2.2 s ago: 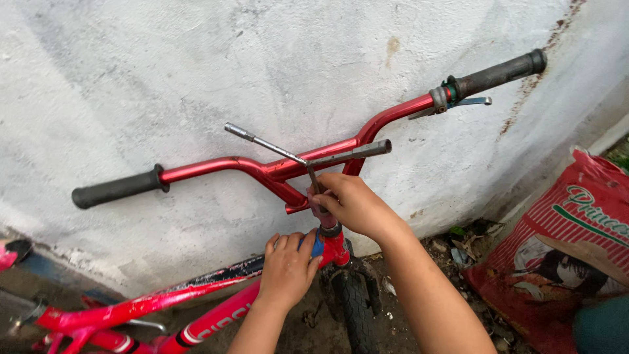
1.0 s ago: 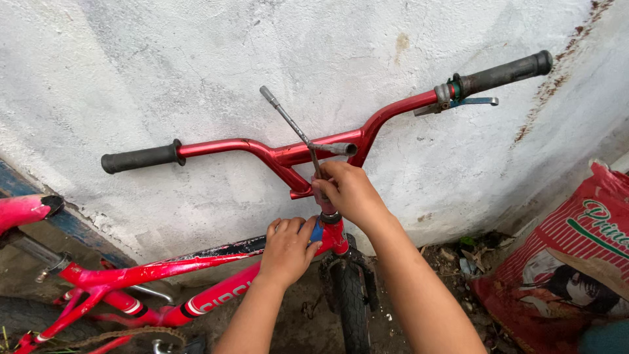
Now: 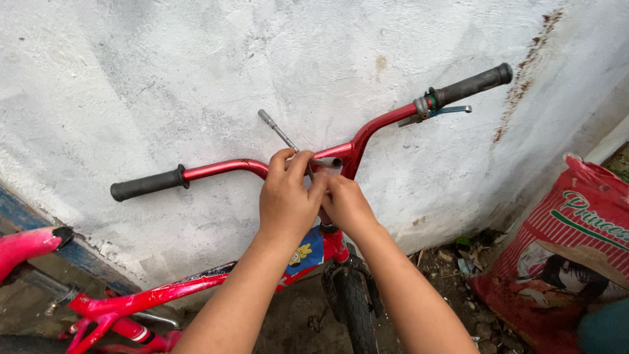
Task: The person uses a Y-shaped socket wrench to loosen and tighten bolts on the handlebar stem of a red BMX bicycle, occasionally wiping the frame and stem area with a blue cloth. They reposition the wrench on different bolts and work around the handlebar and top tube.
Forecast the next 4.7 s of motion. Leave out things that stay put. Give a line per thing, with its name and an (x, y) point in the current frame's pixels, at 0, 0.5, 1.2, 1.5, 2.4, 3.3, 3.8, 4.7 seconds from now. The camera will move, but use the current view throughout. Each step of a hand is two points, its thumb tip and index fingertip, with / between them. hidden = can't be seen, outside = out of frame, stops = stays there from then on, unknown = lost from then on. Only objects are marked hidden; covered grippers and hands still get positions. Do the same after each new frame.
left hand: (325, 171)/(310, 151) (319, 161)/(314, 152) (317, 150)/(314, 133) (311, 149)/(313, 139) (306, 153)/(301, 123) (316, 163)/(325, 147) (318, 159)/(310, 124) (338, 164)/(325, 147)

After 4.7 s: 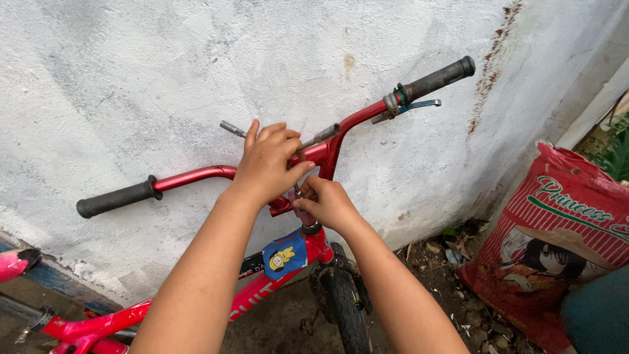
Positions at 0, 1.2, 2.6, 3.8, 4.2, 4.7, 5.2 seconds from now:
left hand: (313, 166)/(300, 150) (295, 166)/(303, 149) (293, 168)/(289, 145) (286, 170)/(294, 150) (294, 173)/(296, 151) (292, 172)/(284, 129) (294, 171)/(299, 137)

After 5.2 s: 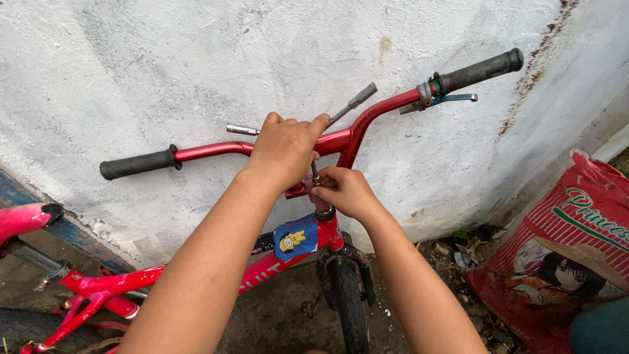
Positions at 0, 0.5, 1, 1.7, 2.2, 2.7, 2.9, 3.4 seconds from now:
Y-shaped metal socket wrench: (305, 137) (298, 143) (295, 139) (296, 145) (299, 143) (298, 144) (296, 140) (306, 154)
left hand: (313, 153)/(323, 117) (305, 156)/(304, 108) (305, 156)/(307, 118) (301, 159)/(307, 122) (301, 155)/(308, 119) (300, 148)/(304, 128) (303, 145)/(305, 128) (311, 155)/(314, 148)

